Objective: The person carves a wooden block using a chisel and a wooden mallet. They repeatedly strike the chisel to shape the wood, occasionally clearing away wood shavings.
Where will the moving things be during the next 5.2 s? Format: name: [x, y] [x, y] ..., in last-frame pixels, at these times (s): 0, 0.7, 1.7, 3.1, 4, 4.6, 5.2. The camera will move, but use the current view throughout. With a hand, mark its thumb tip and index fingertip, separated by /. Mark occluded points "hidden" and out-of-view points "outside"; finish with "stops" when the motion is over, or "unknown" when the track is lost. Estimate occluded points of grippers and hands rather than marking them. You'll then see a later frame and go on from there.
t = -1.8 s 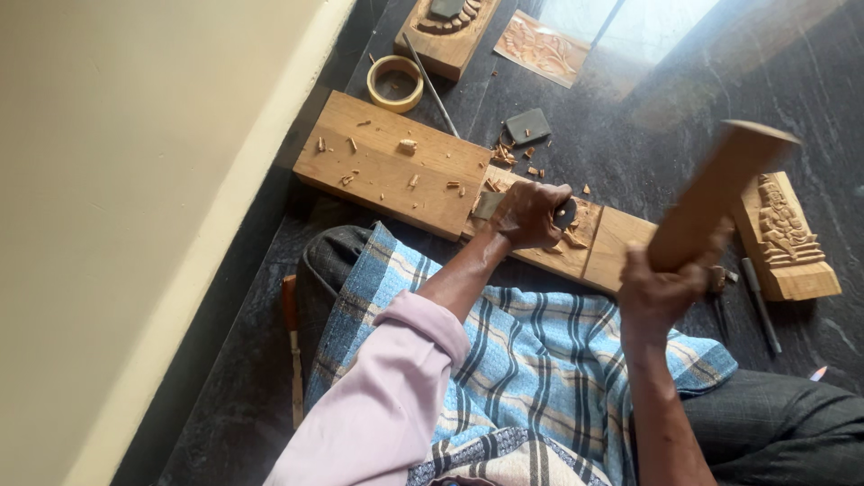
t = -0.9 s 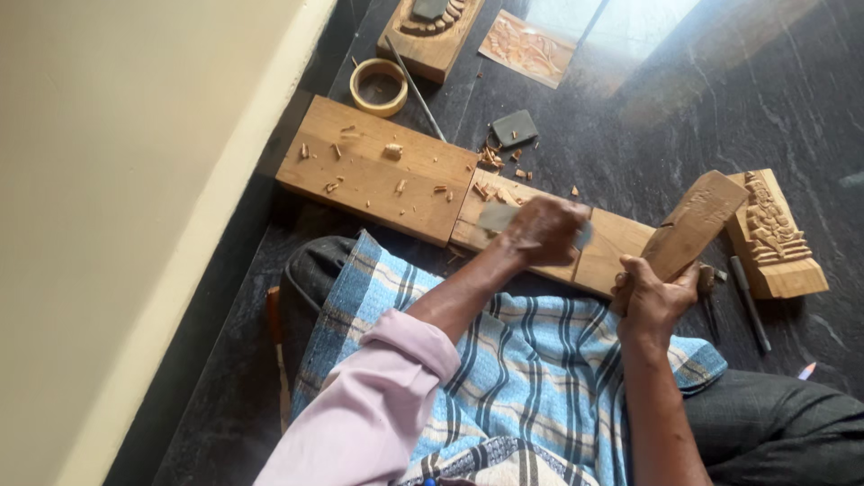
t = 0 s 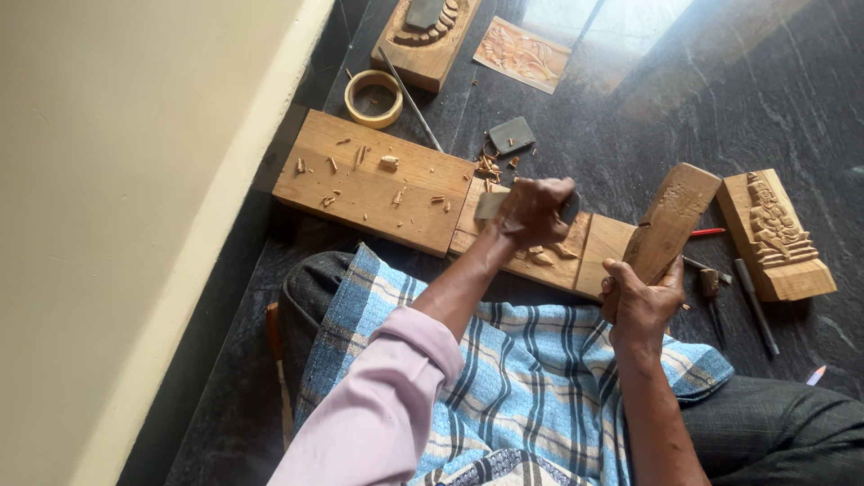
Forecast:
wooden mallet: [664, 235] [721, 209] [599, 218] [665, 221] [645, 216] [607, 228] [707, 219]
flat metal chisel blade: [527, 207] [519, 209] [521, 207] [524, 210] [516, 211] [514, 209] [522, 225]
left hand: [564, 200]/[559, 208] [559, 208]/[551, 211] [567, 203]/[559, 207] [565, 206]/[558, 213] [556, 212]/[549, 215] [558, 204]/[548, 211] [563, 223]/[557, 226]
right hand: [609, 260]/[649, 239] [645, 251]/[703, 230] [573, 268]/[635, 216] [610, 264]/[657, 237] [597, 258]/[662, 218] [577, 273]/[619, 221] [635, 255]/[711, 226]

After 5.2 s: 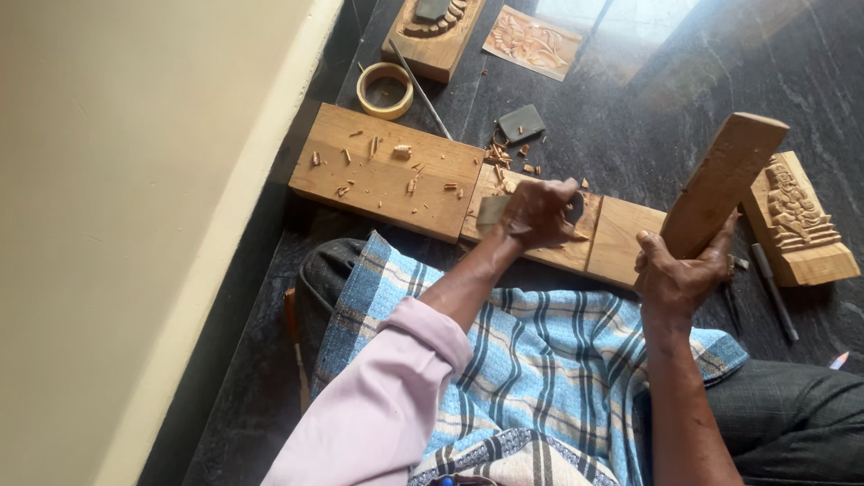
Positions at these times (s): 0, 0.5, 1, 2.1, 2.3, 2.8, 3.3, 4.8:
wooden mallet: [715, 193] [666, 204] [738, 188] [608, 219] [743, 211] [716, 201] [601, 213] [686, 230]
flat metal chisel blade: [529, 209] [522, 214] [524, 213] [524, 213] [527, 216] [531, 219] [519, 213] [535, 158]
left hand: [571, 205]/[564, 208] [567, 210]/[558, 210] [570, 203]/[562, 207] [573, 208]/[563, 214] [572, 213]/[563, 215] [574, 212]/[567, 217] [569, 204]/[562, 208] [537, 127]/[544, 138]
right hand: [643, 233]/[720, 201] [606, 247]/[685, 209] [651, 236]/[748, 211] [583, 278]/[634, 233] [649, 266]/[707, 241] [646, 250]/[743, 215] [597, 260]/[632, 222] [648, 252]/[665, 246]

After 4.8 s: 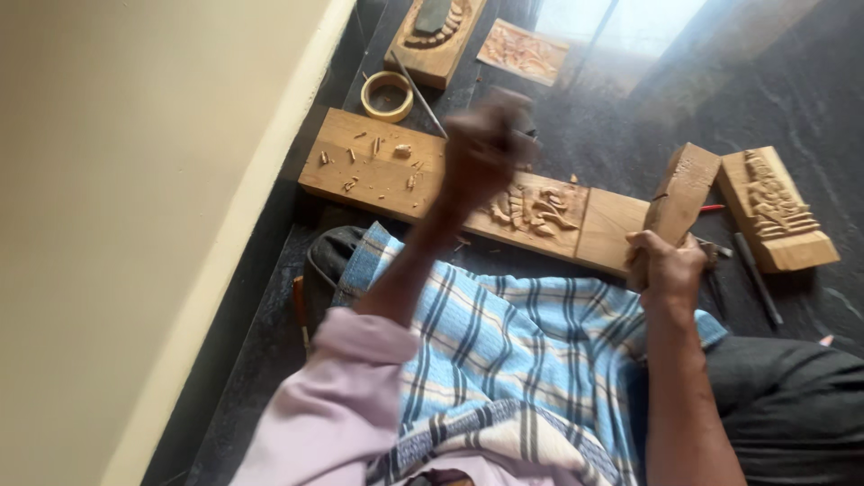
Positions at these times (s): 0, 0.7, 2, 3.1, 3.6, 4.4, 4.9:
wooden mallet: [672, 213] [608, 184] [600, 212] [534, 269] [539, 285] [539, 285] [522, 280]
flat metal chisel blade: [513, 139] [479, 182] [382, 180] [434, 178] stops
small chisel with dark wooden handle: [711, 270] [711, 270] [711, 270] [711, 270] [711, 270] [571, 215] [502, 187]
left hand: [520, 114]/[527, 126] [451, 135]/[447, 124] [424, 181]/[414, 130] [622, 280]/[605, 283] [559, 246]/[562, 242] [531, 193]/[538, 194] [513, 192]/[509, 192]
right hand: [636, 237]/[653, 230] [599, 224]/[623, 208] [627, 270]/[630, 235] [681, 250]/[689, 256] [706, 222]/[717, 228] [587, 238]/[603, 201] [545, 316]/[555, 277]

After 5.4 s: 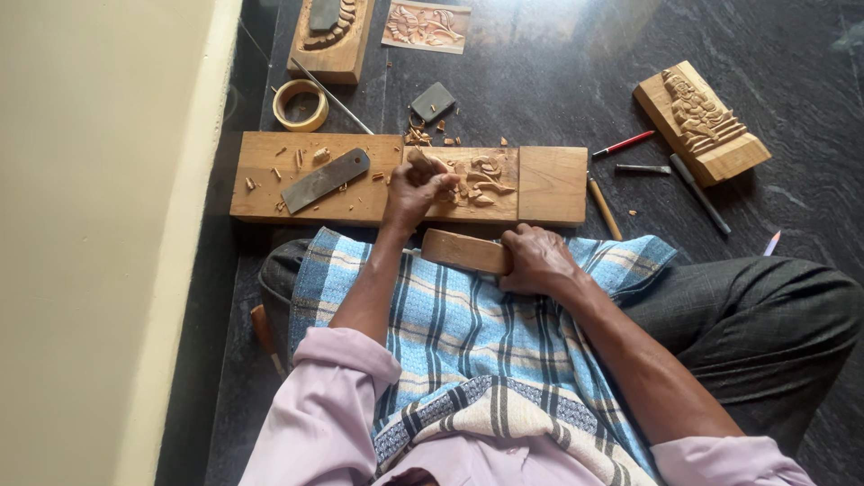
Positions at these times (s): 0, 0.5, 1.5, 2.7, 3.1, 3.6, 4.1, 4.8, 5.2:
wooden mallet: [475, 254] [563, 170] [551, 187] [553, 90] [539, 94] [542, 106] [527, 107] [551, 98] [501, 140]
small chisel with dark wooden handle: [424, 166] [423, 162] [431, 158] [443, 168] [448, 167] [453, 178] [453, 172] [448, 169] [454, 180]
left hand: [448, 173]/[448, 169] [444, 168]/[446, 166] [445, 168]/[445, 163] [456, 178]/[459, 174] [454, 182]/[459, 177] [458, 178]/[459, 187] [457, 179]/[461, 181] [458, 183]/[460, 182] [453, 181]/[460, 189]
right hand: [507, 283]/[509, 252] [570, 228]/[579, 202] [551, 230]/[566, 219] [556, 151]/[580, 115] [544, 156]/[566, 114] [560, 158]/[575, 127] [542, 150]/[562, 121] [542, 161]/[572, 123] [538, 169]/[545, 156]

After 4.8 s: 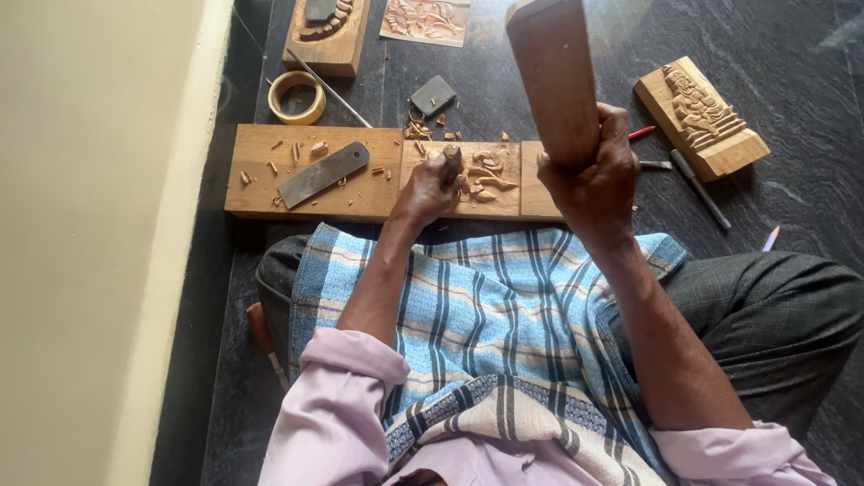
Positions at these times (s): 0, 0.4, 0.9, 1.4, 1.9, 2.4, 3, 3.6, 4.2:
wooden mallet: [560, 89] [507, 133] [561, 91] [509, 122] [560, 87] [554, 92] [496, 149] [544, 99] [498, 139]
right hand: [551, 154]/[583, 115] [545, 162]/[553, 149] [568, 149]/[598, 108] [552, 154]/[560, 141] [575, 144]/[601, 104] [571, 146]/[596, 104] [549, 165]/[545, 145] [568, 152]/[588, 110] [541, 166]/[548, 140]

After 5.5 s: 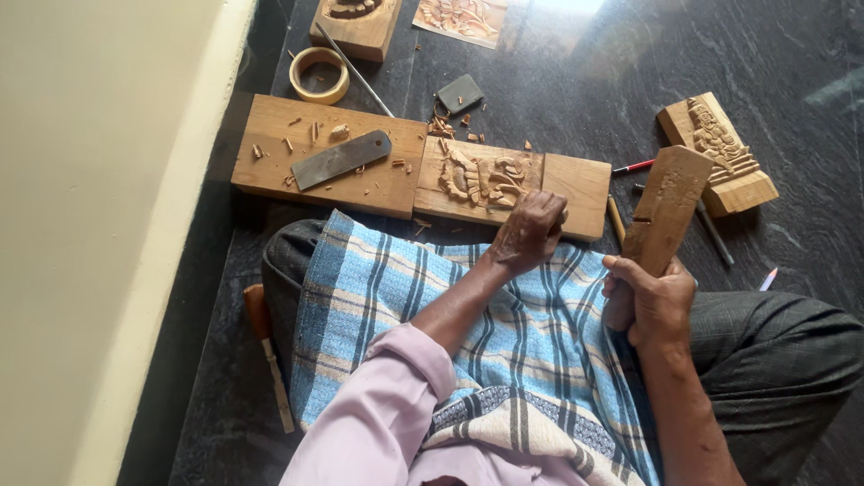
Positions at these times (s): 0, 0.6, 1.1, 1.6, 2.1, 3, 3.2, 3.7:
wooden mallet: [657, 229] [645, 224] [622, 226] [603, 225] [597, 221] [581, 232] [581, 234] [617, 223]
right hand: [609, 258]/[626, 252] [592, 257]/[631, 241] [574, 257]/[655, 223] [563, 256]/[638, 219] [559, 253]/[629, 215] [547, 261]/[607, 219] [551, 260]/[604, 219] [576, 249]/[644, 213]

